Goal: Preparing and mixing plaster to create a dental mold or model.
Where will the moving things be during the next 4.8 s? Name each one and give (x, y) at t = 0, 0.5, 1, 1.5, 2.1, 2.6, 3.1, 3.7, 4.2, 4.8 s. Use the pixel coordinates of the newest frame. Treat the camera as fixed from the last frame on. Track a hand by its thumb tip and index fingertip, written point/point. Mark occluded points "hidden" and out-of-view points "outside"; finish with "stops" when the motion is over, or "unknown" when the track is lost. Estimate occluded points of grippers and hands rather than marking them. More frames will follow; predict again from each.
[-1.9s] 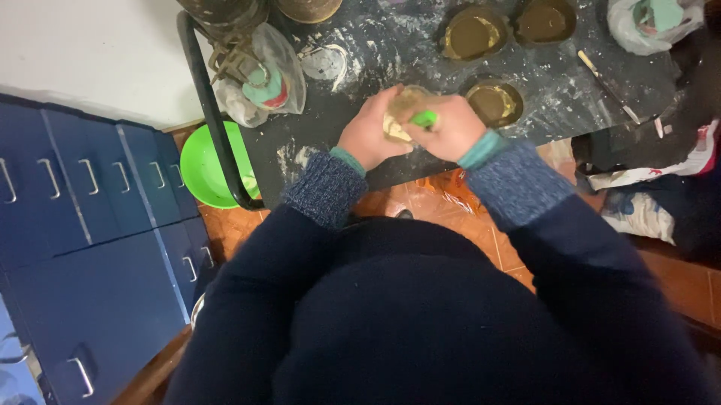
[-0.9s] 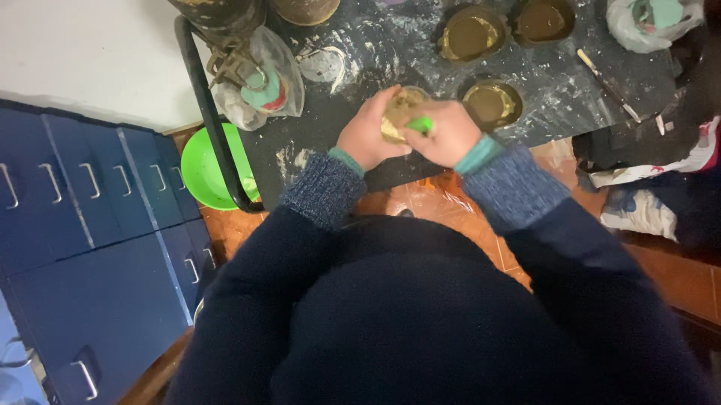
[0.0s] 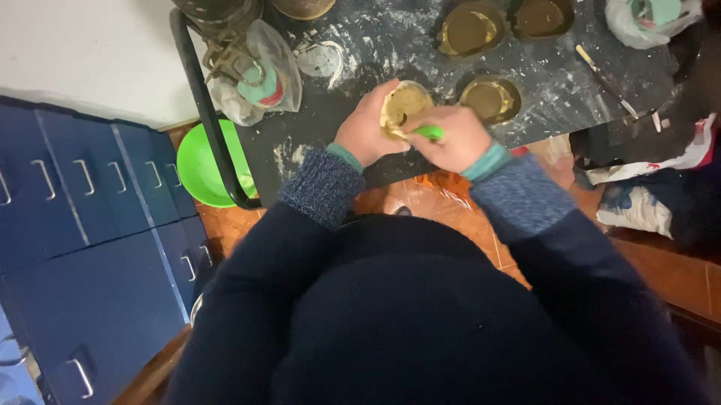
clear plastic mixing cup: (406, 109) (405, 108) (408, 152) (402, 126) (415, 107) (421, 116) (419, 113) (423, 123) stops
green plastic spatula: (424, 132) (444, 93) (433, 98) (421, 103) (428, 112) hidden hidden hidden hidden hidden
left hand: (403, 147)/(394, 81) (396, 148)/(377, 81) (380, 110)/(407, 120) (377, 104)/(398, 89) (385, 85)/(405, 63) (390, 90)/(417, 81) (387, 89)/(414, 77) (394, 97)/(422, 93) stops
right hand: (412, 135)/(410, 130) (459, 81)/(455, 78) (414, 126)/(397, 111) (449, 113)/(434, 93) (434, 121)/(455, 117) (448, 119)/(460, 113) (457, 128)/(463, 126) (466, 133)/(476, 131) (460, 121)/(477, 118) (450, 121)/(465, 115)

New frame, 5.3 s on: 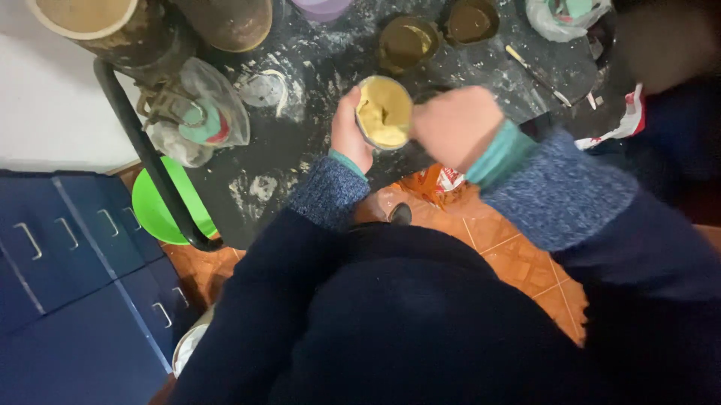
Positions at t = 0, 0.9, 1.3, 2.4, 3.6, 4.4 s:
clear plastic mixing cup: (384, 113) (394, 109) (408, 110) (355, 122) (366, 86) (358, 86)
green plastic spatula: hidden (485, 116) (448, 119) (398, 119) (394, 107) (388, 124)
left hand: (354, 92)/(377, 84) (352, 86)/(387, 79) (372, 88)/(400, 75) (314, 96)/(346, 83) (340, 79)/(330, 53) (321, 76)/(330, 49)
right hand: (421, 125)/(433, 122) (509, 126)/(491, 109) (460, 119)/(458, 135) (427, 110)/(397, 97) (400, 112)/(405, 109) (396, 130)/(398, 129)

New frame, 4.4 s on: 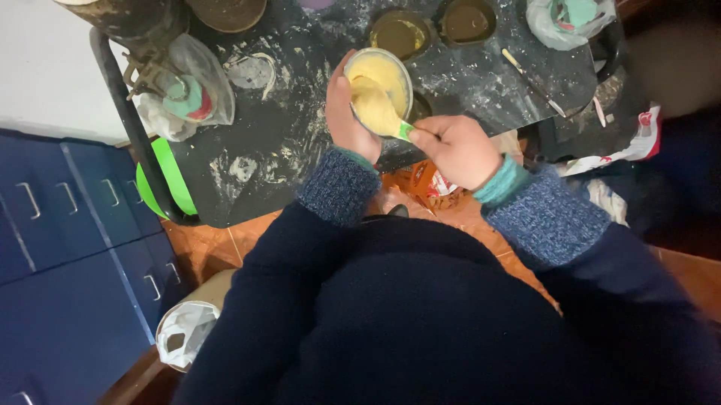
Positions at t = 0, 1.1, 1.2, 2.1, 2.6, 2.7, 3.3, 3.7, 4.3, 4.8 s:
clear plastic mixing cup: (377, 91) (372, 92) (373, 88) (395, 97) (377, 89) (378, 89) (387, 91) (320, 96) (375, 106) (365, 100)
green plastic spatula: (403, 130) (402, 128) (405, 127) (428, 90) (407, 124) (407, 128) (453, 87) (422, 114) (398, 99) (396, 119)
left hand: (342, 78)/(353, 52) (338, 75)/(353, 51) (330, 76)/(350, 51) (356, 75)/(381, 61) (348, 75)/(359, 50) (339, 76)/(354, 50) (340, 74)/(374, 63) (270, 93)/(300, 73) (343, 88)/(356, 70) (346, 94)/(347, 62)
right hand: (411, 138)/(413, 136) (411, 133)/(412, 125) (412, 132)/(411, 125) (453, 92)/(435, 80) (415, 130)/(415, 122) (416, 132)/(414, 128) (463, 97)/(458, 83) (435, 125)/(429, 108) (412, 110)/(404, 95) (404, 124)/(404, 110)

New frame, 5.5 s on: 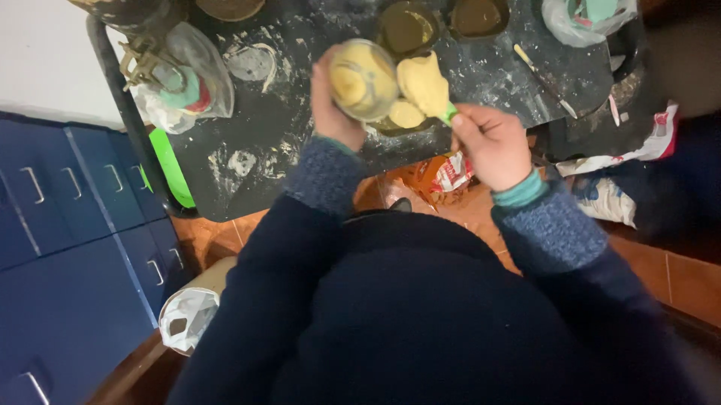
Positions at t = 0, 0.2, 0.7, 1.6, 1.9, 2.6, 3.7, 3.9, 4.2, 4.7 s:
clear plastic mixing cup: (362, 80) (323, 77) (322, 97) (329, 96) (330, 88) (362, 97) (370, 90) (373, 68) (357, 42) (365, 45)
green plastic spatula: (448, 113) (435, 112) (424, 116) (441, 108) (447, 106) (415, 110) (376, 49) (397, 14) (380, 62) (359, 69)
left hand: (314, 66)/(345, 48) (274, 75)/(305, 54) (269, 92)/(293, 63) (280, 85)/(310, 61) (283, 77)/(312, 55) (325, 66)/(354, 62) (339, 73)/(359, 34) (361, 43)/(376, 25) (328, 34)/outside (325, 14)/outside
right hand: (456, 120)/(445, 112) (449, 120)/(443, 103) (446, 124)/(428, 114) (465, 125)/(452, 108) (473, 122)/(462, 104) (430, 114)/(423, 103) (415, 61)/(385, 29) (431, 25)/outside (415, 103)/(399, 61) (396, 97)/(387, 58)

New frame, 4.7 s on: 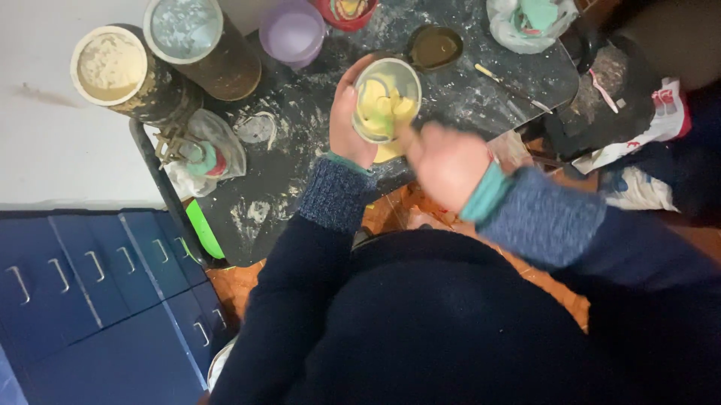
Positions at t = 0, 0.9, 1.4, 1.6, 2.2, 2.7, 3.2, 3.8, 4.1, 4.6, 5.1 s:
clear plastic mixing cup: (386, 101) (380, 101) (380, 100) (381, 101) (376, 100) (357, 106) (301, 124) (349, 125) (362, 122) (325, 110) (293, 155)
green plastic spatula: (389, 124) (394, 95) (394, 93) (398, 90) (414, 84) (383, 149) (419, 126) (418, 126) (400, 130) (404, 134) (410, 126)
left hand: (349, 86)/(368, 60) (353, 93)/(361, 66) (360, 94)/(358, 67) (362, 94)/(362, 68) (370, 97)/(363, 66) (315, 121)/(334, 84) (260, 129)/(274, 106) (313, 110)/(334, 100) (357, 119)/(350, 90) (306, 112)/(303, 86) (255, 162)/(264, 139)
right hand: (426, 139)/(411, 109) (420, 132)/(396, 106) (430, 123)/(408, 92) (432, 122)/(409, 97) (444, 92)/(427, 68) (395, 162)/(380, 160) (429, 137)/(423, 125) (444, 131)/(423, 120) (412, 143)/(407, 127) (418, 148)/(400, 150) (430, 131)/(413, 116)

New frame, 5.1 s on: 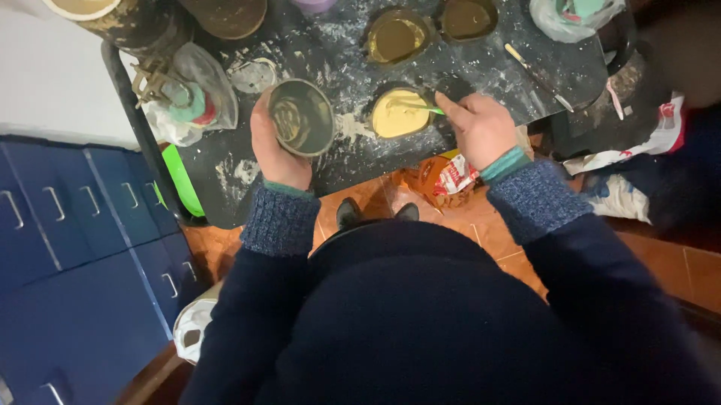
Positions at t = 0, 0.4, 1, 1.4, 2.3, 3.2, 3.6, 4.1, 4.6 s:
clear plastic mixing cup: (300, 118) (315, 130) (329, 132) (335, 138) (367, 112) (374, 104) (374, 96) (308, 103) (322, 129)
green plastic spatula: (433, 109) (430, 119) (435, 115) (448, 111) (409, 119) (420, 113) (394, 159) (438, 112) (395, 134)
left hand: (256, 118)/(269, 93) (270, 123)/(287, 97) (285, 127)/(302, 100) (295, 130)/(310, 100) (328, 90)/(360, 81) (376, 104)/(367, 70) (357, 117)/(362, 71) (265, 98)/(284, 79) (279, 111)/(315, 102)
right hand: (453, 119)/(438, 99) (460, 135)/(432, 112) (458, 129)/(436, 112) (473, 128)/(454, 107) (444, 137)/(417, 116) (431, 131)/(429, 104) (409, 174)/(389, 177) (445, 122)/(454, 116) (425, 141)/(400, 129)

